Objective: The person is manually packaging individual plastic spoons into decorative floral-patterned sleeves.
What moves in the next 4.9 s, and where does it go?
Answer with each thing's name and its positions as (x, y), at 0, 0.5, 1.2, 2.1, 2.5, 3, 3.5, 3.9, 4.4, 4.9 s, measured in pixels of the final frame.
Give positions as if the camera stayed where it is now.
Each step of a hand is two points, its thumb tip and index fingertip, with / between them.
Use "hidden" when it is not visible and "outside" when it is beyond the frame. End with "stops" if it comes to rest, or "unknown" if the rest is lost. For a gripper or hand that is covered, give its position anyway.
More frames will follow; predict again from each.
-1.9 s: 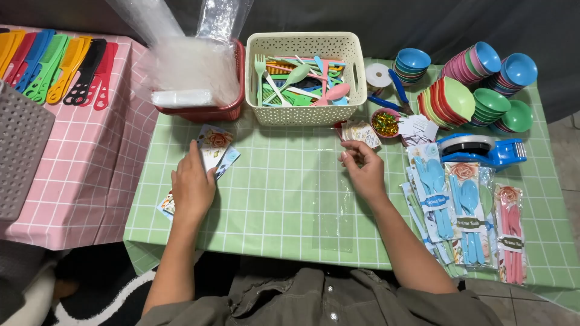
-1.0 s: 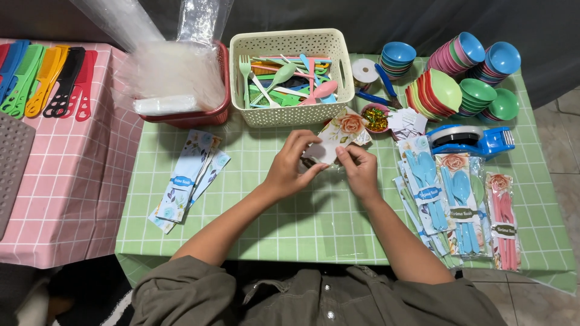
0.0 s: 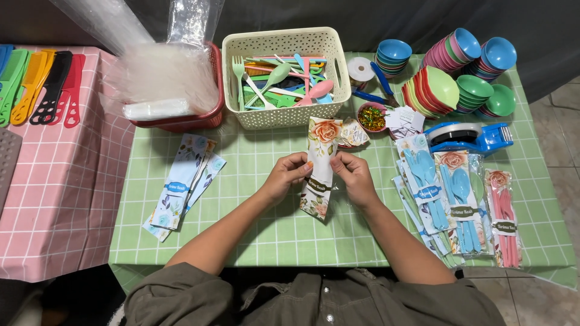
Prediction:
orange rose floral card: (320, 168) (318, 167) (312, 163) (320, 151) (322, 148) (313, 155) (405, 120) (390, 127) (404, 124) (379, 130)
clear plastic sleeve: (341, 208) (338, 209) (333, 211) (330, 213) (321, 214) (303, 212) (293, 207) stops
left hand: (314, 163)/(314, 168) (311, 161)/(312, 163) (298, 150)/(298, 150) (309, 160)/(309, 155) (307, 157)/(296, 139) (297, 153)/(282, 125) (313, 164)/(300, 134) (317, 169)/(307, 140) (313, 165)/(303, 138) (311, 163)/(303, 137)
right hand: (330, 155)/(333, 173) (332, 151)/(332, 167) (321, 160)/(324, 176) (324, 153)/(324, 169) (324, 154)/(325, 168) (318, 161)/(318, 171) (391, 134)/(388, 137) (376, 142)/(373, 143) (390, 140)/(386, 141) (367, 146)/(364, 145)

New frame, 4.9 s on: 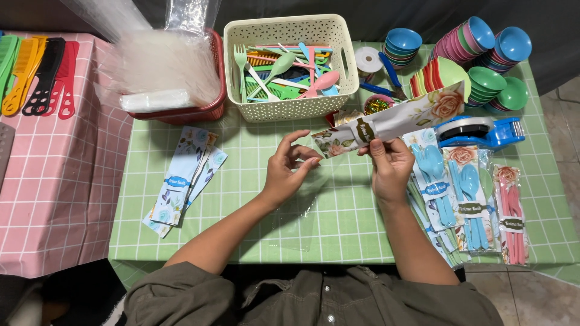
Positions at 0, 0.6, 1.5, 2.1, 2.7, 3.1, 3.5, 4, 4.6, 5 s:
orange rose floral card: (388, 124) (359, 123) (342, 136) (338, 139) (328, 154) (331, 150) (338, 155) (326, 160) (324, 164) (319, 179)
clear plastic sleeve: (297, 204) (295, 207) (303, 220) (306, 219) (305, 218) (306, 216) (330, 214) (312, 210) (312, 204) (312, 200)
left hand: (317, 159)/(308, 132) (313, 155)/(317, 142) (313, 157)/(315, 156) (316, 158)/(314, 158) (318, 160)/(311, 152) (318, 158)/(309, 141) (320, 163)/(323, 158) (312, 150)/(318, 146) (317, 162)/(317, 137) (319, 165)/(319, 135)
right hand: (374, 141)/(372, 141) (353, 142)/(350, 141) (342, 152)/(342, 149) (339, 151)/(340, 152) (340, 152)/(340, 155) (343, 149)/(341, 148) (350, 143)/(349, 144) (338, 153)/(341, 158) (346, 149)/(347, 152) (341, 150)/(345, 131)

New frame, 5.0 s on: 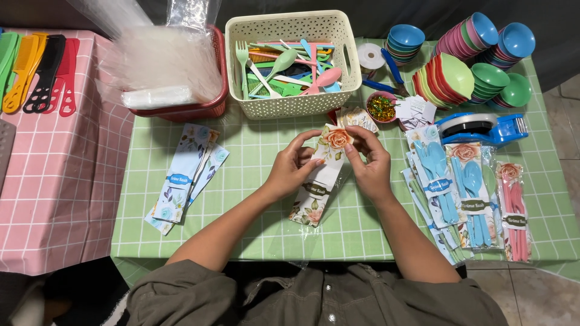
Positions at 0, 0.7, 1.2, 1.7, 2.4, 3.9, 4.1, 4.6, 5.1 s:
orange rose floral card: (322, 176) (281, 168) (285, 161) (283, 161) (287, 168) (289, 164) (289, 162) stops
clear plastic sleeve: (314, 197) (276, 188) (282, 186) (281, 189) (285, 192) (286, 190) (287, 187) stops
pink chopstick: hidden hidden hidden hidden (268, 43) (276, 17) outside (305, 28) (317, 59)
pink chopstick: hidden hidden hidden hidden (271, 47) (277, 25) (282, 16) (306, 34) (315, 64)
pale green plastic spoon: (278, 66) (278, 66) (278, 66) (277, 62) (297, 81) stops
left hand: (322, 162)/(321, 131) (291, 141)/(297, 134) (287, 134)/(291, 128) (286, 134)/(288, 129) (293, 140)/(284, 141) (291, 135)/(289, 137) (291, 134)/(287, 136) stops
right hand: (344, 146)/(347, 128) (409, 141)/(403, 140) (324, 58)/(315, 59) (302, 61)/(296, 58) (297, 45)/(293, 46) (307, 23)/(286, 16) (306, 2)/outside (315, 47)/(315, 52) (324, 72)/(317, 67)

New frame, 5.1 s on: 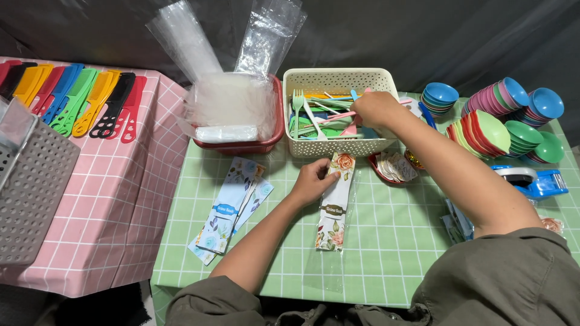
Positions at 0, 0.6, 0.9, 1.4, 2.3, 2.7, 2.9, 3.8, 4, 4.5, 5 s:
orange rose floral card: (335, 201) (335, 199) (331, 205) (333, 205) (344, 203) (347, 202) (347, 201) (345, 204) (346, 206) (347, 207) (349, 199)
clear plastic sleeve: (332, 225) (332, 221) (329, 229) (333, 231) (346, 228) (349, 226) (349, 226) (347, 229) (347, 230) (344, 232) (352, 223)
pink plastic spoon: (356, 124) (393, 86) (412, 191) (378, 212) (375, 212) (377, 212) (374, 205) (410, 190) (396, 157) (385, 147) (359, 169)
pink plastic fork: (355, 116) (385, 85) (428, 177) (396, 214) (409, 209) stops
pink chopstick: (364, 110) (403, 86) (428, 182) (404, 210) (415, 199) (420, 200) stops
pink chopstick: (362, 114) (384, 90) (425, 186) (389, 206) (409, 203) stops
left hand: (338, 176)/(331, 175) (336, 171)/(329, 171) (332, 175)/(338, 166) (333, 179)/(338, 166) (339, 179)/(331, 152) (343, 178)/(344, 154) (344, 178)/(344, 162) (343, 178)/(338, 163) (342, 180)/(338, 167) (344, 182)/(341, 173) (346, 179)/(335, 154)
right hand: (367, 121)/(359, 116) (407, 90)/(407, 94) (422, 200)/(423, 214) (384, 216)/(389, 221) (408, 211)/(409, 193) (385, 225)/(383, 209) (377, 246)/(377, 215) (416, 187)/(419, 182) (399, 148)/(403, 144) (399, 122)/(399, 123) (359, 151)/(360, 141)

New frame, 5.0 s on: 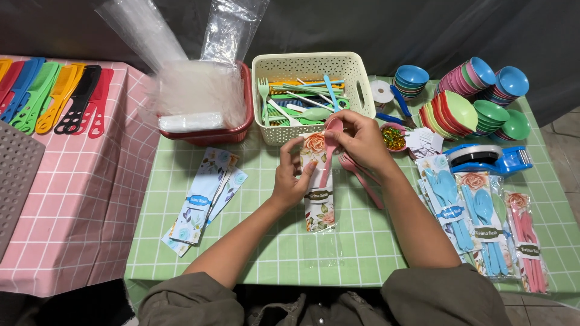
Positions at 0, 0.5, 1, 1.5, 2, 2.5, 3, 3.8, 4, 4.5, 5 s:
orange rose floral card: (318, 182) (334, 151) (337, 153) (331, 143) (334, 144) (328, 141) (320, 135) (329, 138) (340, 147) (339, 149) (330, 142)
clear plastic sleeve: (321, 205) (328, 172) (331, 170) (326, 162) (329, 161) (324, 161) (319, 155) (326, 158) (334, 166) (332, 166) (325, 159)
pink plastic spoon: (329, 152) (352, 137) (348, 142) (338, 139) (339, 142) (331, 145) (323, 137) (331, 143) (342, 154) (345, 156) (335, 145)
pink plastic fork: (362, 181) (362, 181) (362, 181) (362, 181) (362, 181) (362, 181) (352, 167) (395, 143) (413, 108) (371, 112) (430, 60)
left hand: (314, 162)/(302, 138) (325, 182)/(329, 157) (324, 177)/(328, 157) (318, 167)/(321, 152) (321, 169)/(323, 155) (324, 171)/(318, 154) (322, 167)/(312, 150) (324, 173)/(317, 152) (332, 181)/(328, 158) (329, 179)/(325, 157) (322, 173)/(316, 155)
right hand: (325, 133)/(326, 123) (363, 100)/(358, 107) (358, 105)/(354, 107) (353, 110)/(354, 99) (350, 118)/(349, 106) (360, 112)/(360, 97) (357, 172)/(357, 172) (389, 143)/(377, 134) (393, 112)/(388, 90) (358, 123)/(352, 94) (422, 54)/(413, 52)

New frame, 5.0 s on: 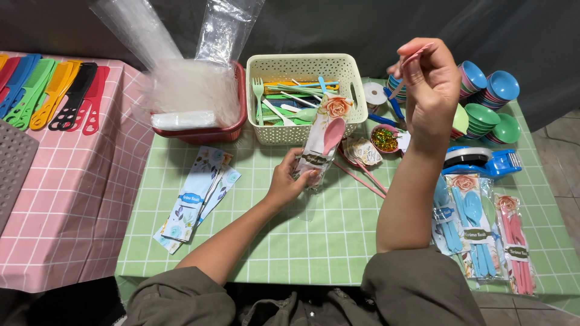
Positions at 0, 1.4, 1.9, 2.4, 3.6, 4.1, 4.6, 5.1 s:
orange rose floral card: (323, 141) (319, 136) (316, 136) (312, 135) (311, 135) (312, 135) (316, 136) (325, 141)
pink plastic spoon: (328, 145) (323, 141) (321, 140) (318, 137) (311, 137) (312, 135) (315, 138) (323, 146)
pink plastic fork: (411, 60) (331, 104) (319, 119) (314, 128) (318, 133) (319, 132) (322, 135) (331, 142)
pink chopstick: (372, 177) (372, 177) (372, 177) (372, 177) (370, 179) (370, 138) (374, 71) (342, 80)
right hand: (409, 55)/(401, 52) (342, 72)/(334, 73) (326, 95)/(318, 94) (320, 105)/(318, 103) (391, 198)/(396, 200) (393, 153)/(374, 138) (398, 57)/(386, 66) (357, 64)/(350, 75)

